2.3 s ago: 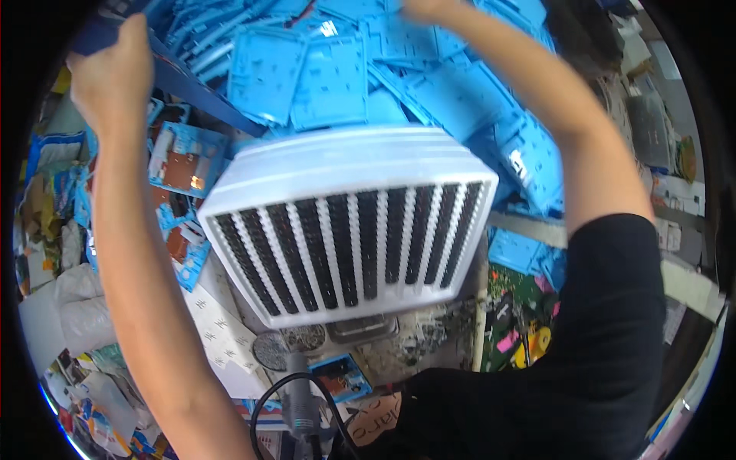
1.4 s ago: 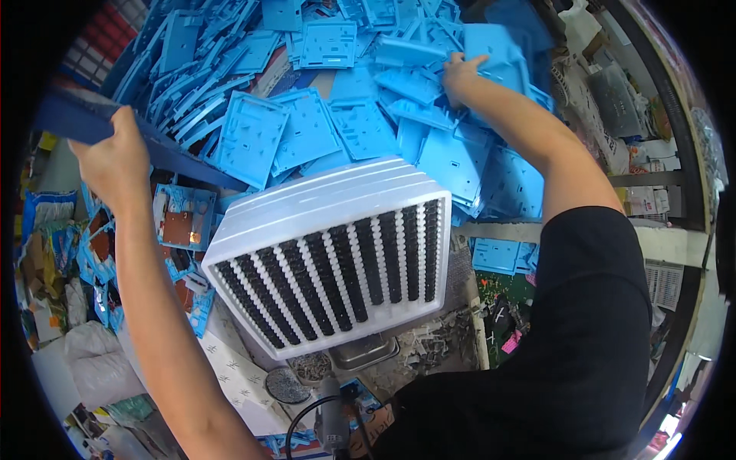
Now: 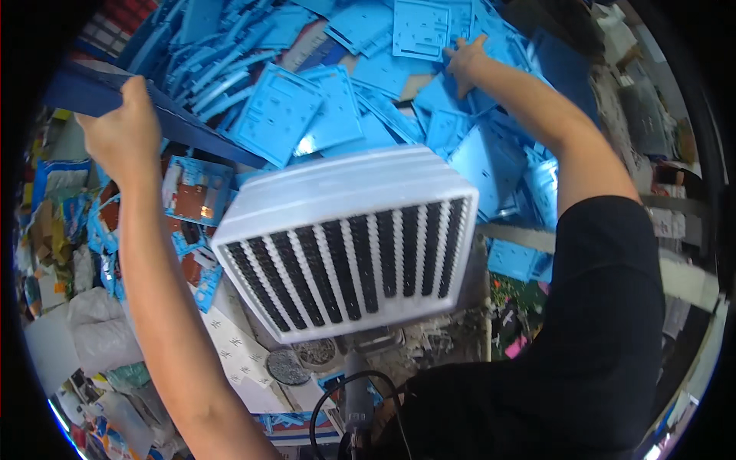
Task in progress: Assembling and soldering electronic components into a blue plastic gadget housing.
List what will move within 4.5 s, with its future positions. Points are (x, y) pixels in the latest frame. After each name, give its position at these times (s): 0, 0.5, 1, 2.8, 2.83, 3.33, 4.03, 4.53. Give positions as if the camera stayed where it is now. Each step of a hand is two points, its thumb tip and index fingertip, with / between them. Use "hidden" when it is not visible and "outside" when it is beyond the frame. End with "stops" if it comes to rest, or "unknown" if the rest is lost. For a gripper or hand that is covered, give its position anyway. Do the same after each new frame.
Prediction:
right hand: (469, 97)/(459, 72) (560, 144)/(554, 121) (567, 135)/(567, 121) outside outside (605, 90)/(603, 93) (467, 68)/(469, 45) (594, 325)/(587, 295)

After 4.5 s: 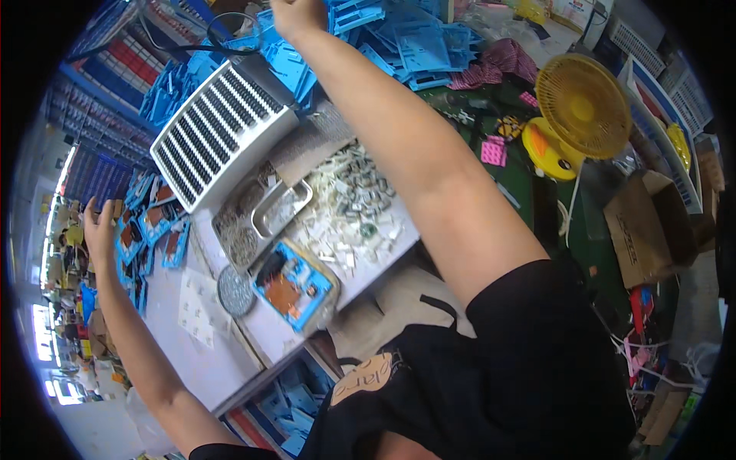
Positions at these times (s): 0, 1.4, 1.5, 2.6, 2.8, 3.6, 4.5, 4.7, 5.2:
blue plastic back cover: hidden hidden hidden hidden hidden hidden outside outside (275, 265)
left hand: (105, 202)/(93, 198) (355, 351)/(361, 352) (347, 349)/(352, 350) (331, 332)/(333, 329) (316, 341)/(309, 339) (311, 339)/(304, 335) (314, 350)/(305, 341) (308, 351)/(301, 344) (239, 320)/(225, 295)
right hand: outside/(275, 5) (413, 282)/(415, 287) (409, 275)/(410, 280) (305, 330)/(298, 326) (310, 331)/(303, 322) (290, 258)/(292, 249) outside outside (265, 222)/(264, 219)

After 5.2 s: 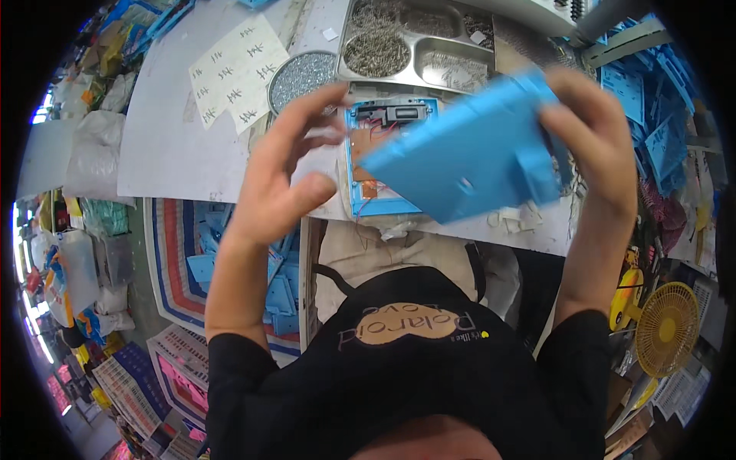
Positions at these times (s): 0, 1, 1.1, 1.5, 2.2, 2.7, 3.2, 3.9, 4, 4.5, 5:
blue plastic back cover: (469, 149) (305, 124) (305, 123) (307, 124) (412, 145) (392, 156) (390, 157) (392, 154) stops
left hand: (343, 164)/(343, 97) (266, 147)/(273, 132) (267, 148)/(273, 133) (269, 148)/(276, 132) (381, 169)/(357, 130) (368, 180)/(340, 135) (366, 184)/(344, 149) (358, 196)/(347, 158) (358, 198)/(347, 158) (358, 229)/(353, 230) (364, 223)/(355, 228)
right hand: (546, 114)/(525, 96) (421, 138)/(426, 129) (417, 139)/(421, 132) (425, 131)/(432, 127) (454, 190)/(477, 142) (435, 187)/(438, 146) (433, 193)/(432, 150) (433, 205)/(426, 151) (432, 205)/(427, 151) (386, 212)/(361, 184) (376, 209)/(354, 191)

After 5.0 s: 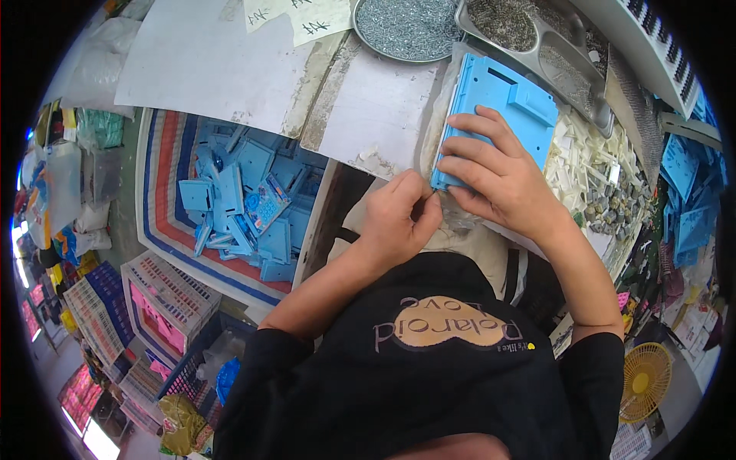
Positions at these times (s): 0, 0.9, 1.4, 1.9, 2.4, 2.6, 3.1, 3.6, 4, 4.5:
left hand: (434, 199)/(424, 201) (438, 192)/(426, 193) (435, 209)/(429, 206) (398, 39)/(391, 37) (393, 25)/(384, 24) (393, 21)/(382, 23) (460, 69)/(453, 67) (460, 84)/(460, 83) (467, 77)/(449, 74) (466, 77)/(444, 71)
right hand: (460, 190)/(450, 163) (459, 182)/(451, 160) (459, 180)/(443, 154) (443, 23)/(438, 15) (421, 17)/(425, 15) (466, 3)/(472, 6) (551, 98)/(551, 97) (465, 24)/(469, 16) (420, 1)/(420, 2) outside

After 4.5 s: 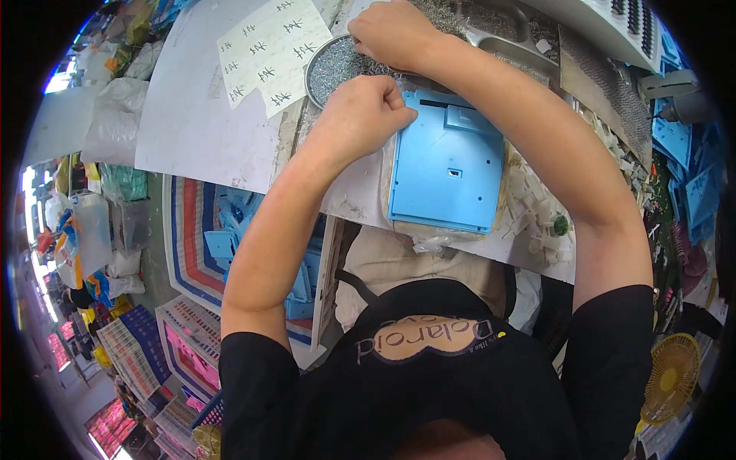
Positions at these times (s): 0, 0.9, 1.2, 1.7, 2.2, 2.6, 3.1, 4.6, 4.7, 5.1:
gray electric screwdriver: hidden hidden hidden hidden hidden hidden hidden (651, 138) (651, 146) (633, 265)
left hand: (409, 115)/(389, 115) (416, 140)/(406, 142) (456, 190)/(452, 186) (477, 204)/(483, 197) (445, 191)/(440, 214) (375, 147)/(381, 158) (374, 170)/(365, 185) (316, 90)/(308, 90) (318, 81)/(310, 84) (355, 75)/(344, 77)
right hand: (368, 44)/(371, 43) (493, 170)/(500, 163) (493, 170)/(495, 159) (516, 178)/(517, 166) (462, 218)/(463, 205) (450, 204)/(459, 171) outside (553, 140)/(560, 122) (558, 143)/(564, 126) (588, 256)/(589, 217)

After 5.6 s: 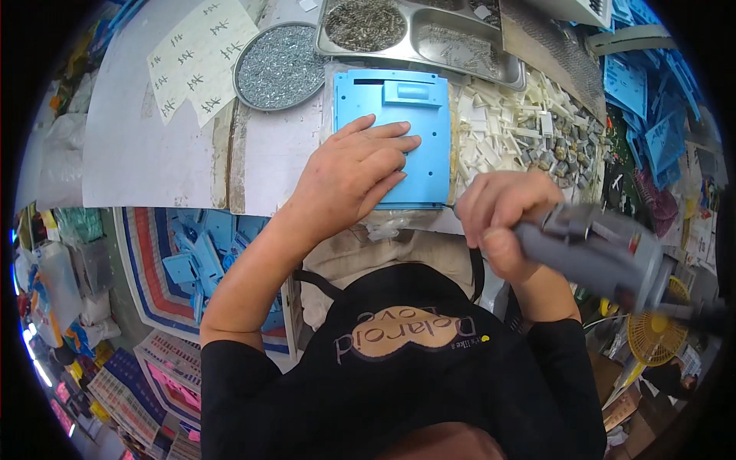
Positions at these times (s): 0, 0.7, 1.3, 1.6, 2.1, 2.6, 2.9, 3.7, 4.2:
gray electric screwdriver: (569, 247) (612, 210) (568, 236) (583, 163) (581, 55) (545, 26) (614, 110) outside outside
left hand: (400, 174)/(397, 165) (402, 173)/(396, 167) (405, 174)/(399, 167) (404, 178)/(400, 169) (402, 180)/(401, 171) (402, 182)/(403, 168) (393, 159)/(398, 148) (286, 75)/(279, 74) (301, 79)/(291, 84)
right hand: (483, 239)/(502, 215) (562, 222)/(553, 160) (443, 218)/(474, 187) (467, 133)/(494, 125) (492, 20)/(502, 29) (449, 16)/(457, 21) (582, 72)/(526, 14) outside (331, 2)/(355, 6)

